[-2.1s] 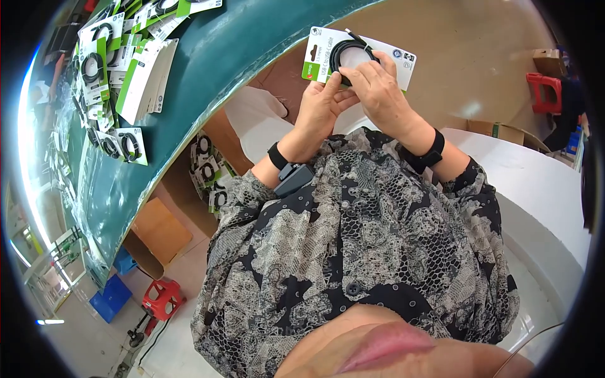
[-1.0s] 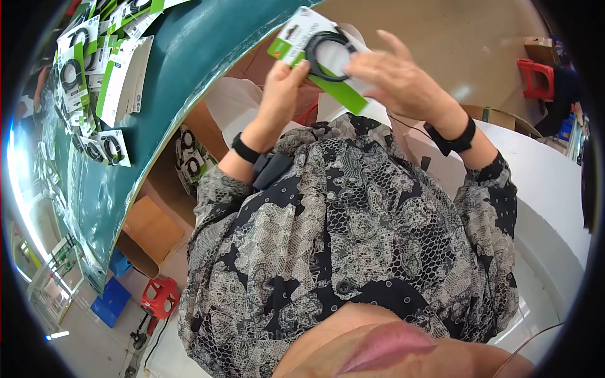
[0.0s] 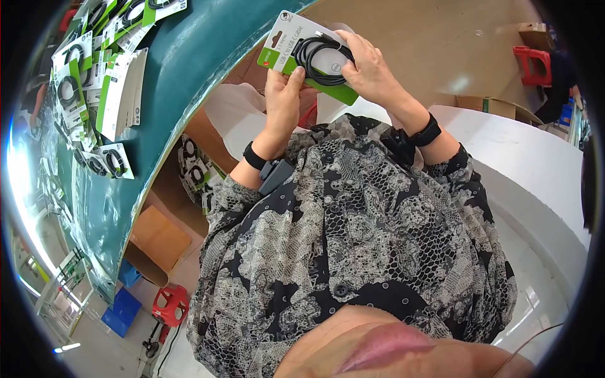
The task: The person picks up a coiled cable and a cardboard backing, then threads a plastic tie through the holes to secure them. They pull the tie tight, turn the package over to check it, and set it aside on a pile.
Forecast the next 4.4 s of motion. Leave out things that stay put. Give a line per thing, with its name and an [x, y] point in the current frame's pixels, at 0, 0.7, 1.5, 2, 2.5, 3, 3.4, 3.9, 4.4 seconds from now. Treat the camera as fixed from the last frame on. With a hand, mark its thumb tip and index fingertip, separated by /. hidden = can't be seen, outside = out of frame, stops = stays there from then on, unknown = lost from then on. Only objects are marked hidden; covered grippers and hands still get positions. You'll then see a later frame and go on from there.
green and white card with coiled black cable: [316, 58] [324, 63] [324, 70] [350, 97] [350, 103] [346, 104] [346, 102] [344, 111] [338, 130]
left hand: [301, 68]/[298, 56] [308, 68]/[305, 56] [305, 68]/[306, 63] [344, 119]/[336, 111] [343, 134]/[335, 128] [333, 133]/[323, 130] [344, 116]/[344, 112] [341, 128]/[346, 126] [324, 151]/[334, 150]
right hand: [348, 59]/[339, 33] [326, 46]/[309, 36] [339, 95]/[332, 81] [359, 114]/[359, 111] [362, 126]/[362, 125] [359, 126]/[359, 127] [359, 123]/[357, 123] [364, 134]/[363, 127] [366, 162]/[361, 154]

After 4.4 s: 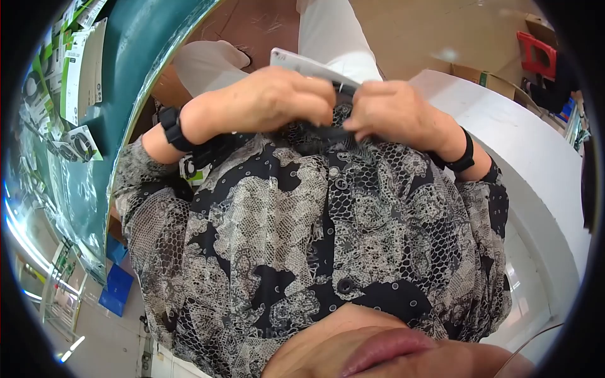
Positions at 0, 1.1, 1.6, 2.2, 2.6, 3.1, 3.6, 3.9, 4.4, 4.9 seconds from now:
green and white card with coiled black cable: [323, 93] [341, 16] [341, 18] [337, 33] [335, 36] [351, 20] outside outside hidden hidden
left hand: [306, 117]/[319, 116] [318, 27]/[328, 26] [321, 32]/[329, 28] [321, 38]/[326, 34] [315, 40]/[323, 35] [316, 24]/[321, 11] [254, 10]/outside outside outside outside
right hand: [357, 132]/[352, 123] [341, 47]/[341, 31] [347, 46]/[343, 33] [345, 57]/[331, 29] [335, 59]/[327, 38] outside unknown

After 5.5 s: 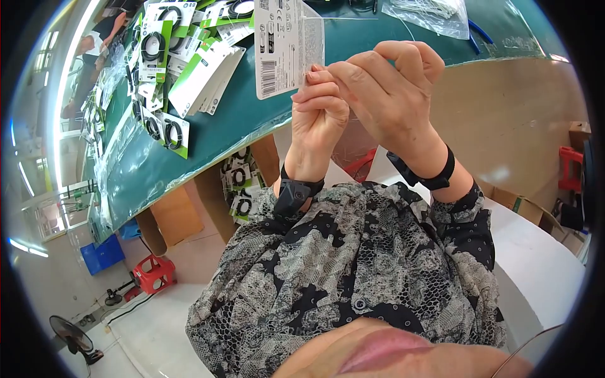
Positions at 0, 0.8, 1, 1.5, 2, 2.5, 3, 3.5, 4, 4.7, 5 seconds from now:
green and white card with coiled black cable: [288, 45] [342, 36] [348, 39] [341, 41] [325, 31] [367, 78] [380, 104] [360, 93] [327, 50] [328, 67] [377, 118]
white plastic zip tie: hidden hidden hidden hidden [348, 71] [347, 50] [345, 57] [343, 66] [341, 75] hidden hidden
left hand: [308, 73]/[309, 66] [307, 66]/[329, 61] [316, 64]/[335, 62] [321, 64]/[336, 59] [316, 63]/[327, 53] [351, 97]/[335, 72] [345, 115]/[328, 88] [342, 103]/[331, 83] [307, 81]/[311, 63] [323, 98]/[313, 82] [344, 122]/[332, 114]
right hand: [345, 81]/[344, 68] [362, 68]/[357, 62] [368, 67]/[360, 58] [365, 83]/[355, 75] [360, 91]/[360, 89] [376, 87]/[375, 67] [378, 98]/[375, 78] [379, 97]/[385, 88] [366, 85]/[362, 76] [357, 93]/[353, 78] [365, 116]/[374, 96]

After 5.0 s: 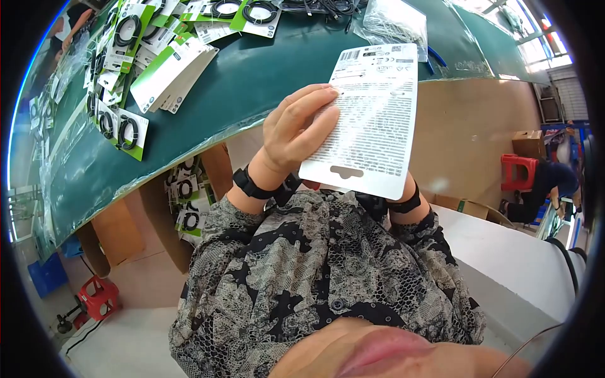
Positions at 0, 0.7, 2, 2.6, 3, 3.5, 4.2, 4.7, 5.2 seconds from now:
green and white card with coiled black cable: [367, 115] [316, 65] [311, 55] [340, 96] [340, 107] [350, 84] [334, 69] [349, 97] [365, 104]
white plastic zip tie: hidden [327, 115] [326, 83] [320, 84] [323, 85] [342, 115] [344, 91] [356, 127] hidden
left hand: [336, 117]/[334, 106] [290, 94]/[298, 84] [295, 87]/[299, 74] [315, 106]/[311, 89] [320, 122]/[319, 105] [317, 102]/[329, 92] [318, 92]/[327, 81] [333, 112]/[343, 102] [341, 120]/[355, 113]
right hand: [353, 115]/[363, 98] [346, 118]/[349, 104] [341, 91]/[341, 87] [346, 97]/[347, 82] [356, 103]/[360, 91] [352, 97]/[361, 68] [370, 119]/[373, 104] [358, 145]/[348, 97] [355, 157]/[353, 109]

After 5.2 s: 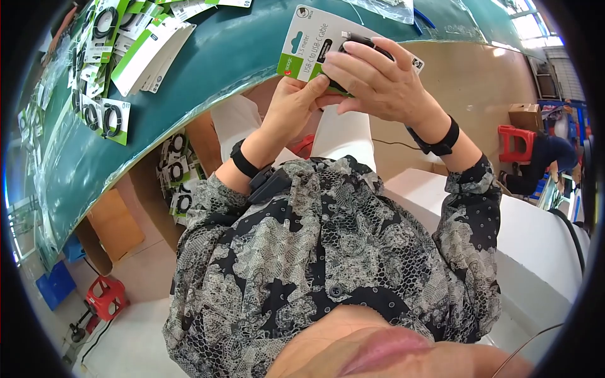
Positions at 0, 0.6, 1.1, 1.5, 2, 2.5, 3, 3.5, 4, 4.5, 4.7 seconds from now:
green and white card with coiled black cable: [345, 55] [348, 65] [341, 64] [339, 76] [344, 80] [341, 81] [329, 78] [320, 74] [320, 83] [331, 91] [333, 86]
left hand: [321, 74]/[336, 67] [318, 66]/[339, 59] [306, 62]/[322, 55] [330, 90]/[322, 67] [331, 91]/[324, 70] [325, 89]/[323, 74] [323, 92]/[318, 76] [329, 93]/[320, 77] [322, 98]/[318, 81] [332, 101]/[328, 83] [333, 95]/[328, 78]
right hand: [339, 111]/[331, 58] [343, 97]/[356, 70] [373, 53]/[371, 40] [366, 69]/[367, 54] [369, 80]/[354, 77] [347, 100]/[344, 76] [342, 101]/[352, 76] [339, 88]/[365, 71] [350, 90]/[355, 66] [341, 90]/[338, 80] [341, 86]/[343, 75]

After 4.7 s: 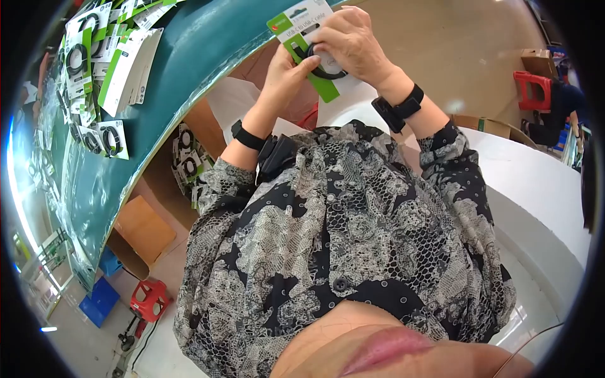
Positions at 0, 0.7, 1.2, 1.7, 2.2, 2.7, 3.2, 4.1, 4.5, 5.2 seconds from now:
green and white card with coiled black cable: [314, 49] [306, 17] [285, 22] [254, 1] [252, 12] outside outside outside outside outside
white plastic zip tie: hidden hidden outside outside outside [304, 9] [286, 8] [284, 22] [303, 33] outside
left hand: [317, 59]/[309, 41] [316, 42]/[319, 35] [299, 48]/[296, 38] [254, 21]/[265, 6] [252, 35]/[264, 20] [255, 10]/[268, 8] unknown
right hand: [321, 47]/[319, 35] [327, 36]/[330, 26] outside outside outside [331, 15]/[331, 7] [320, 14]/[320, 7] [315, 12]/outside [329, 11]/outside [321, 27]/[315, 13]

